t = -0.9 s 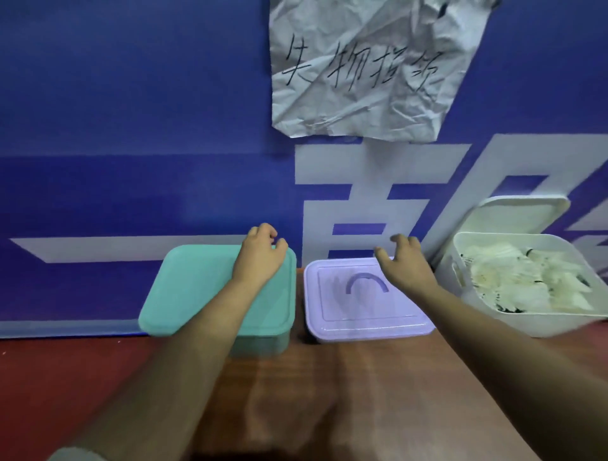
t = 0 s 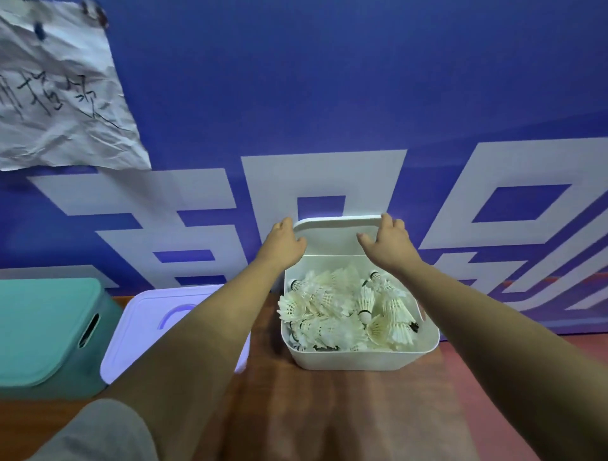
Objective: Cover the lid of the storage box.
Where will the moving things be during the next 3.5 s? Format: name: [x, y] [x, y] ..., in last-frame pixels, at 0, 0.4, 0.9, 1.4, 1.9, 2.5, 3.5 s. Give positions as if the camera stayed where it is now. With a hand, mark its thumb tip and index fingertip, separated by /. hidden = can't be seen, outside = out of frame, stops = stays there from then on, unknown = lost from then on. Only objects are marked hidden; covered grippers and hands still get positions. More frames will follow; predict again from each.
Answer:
white plastic box lid: [337, 238] [341, 240] [345, 239] [352, 287] [348, 307] [359, 308] [356, 308]
left hand: [299, 237]/[292, 226] [298, 228]/[294, 232] [307, 213]/[303, 220] [295, 259]/[289, 262] [264, 293]/[259, 301] [290, 313]/[278, 316] [290, 301]/[280, 283]
right hand: [359, 234]/[382, 219] [362, 229]/[382, 221] [372, 196]/[382, 222] [401, 276]/[406, 261] [424, 297]/[418, 293] [419, 285]/[419, 282] [420, 282]/[419, 290]

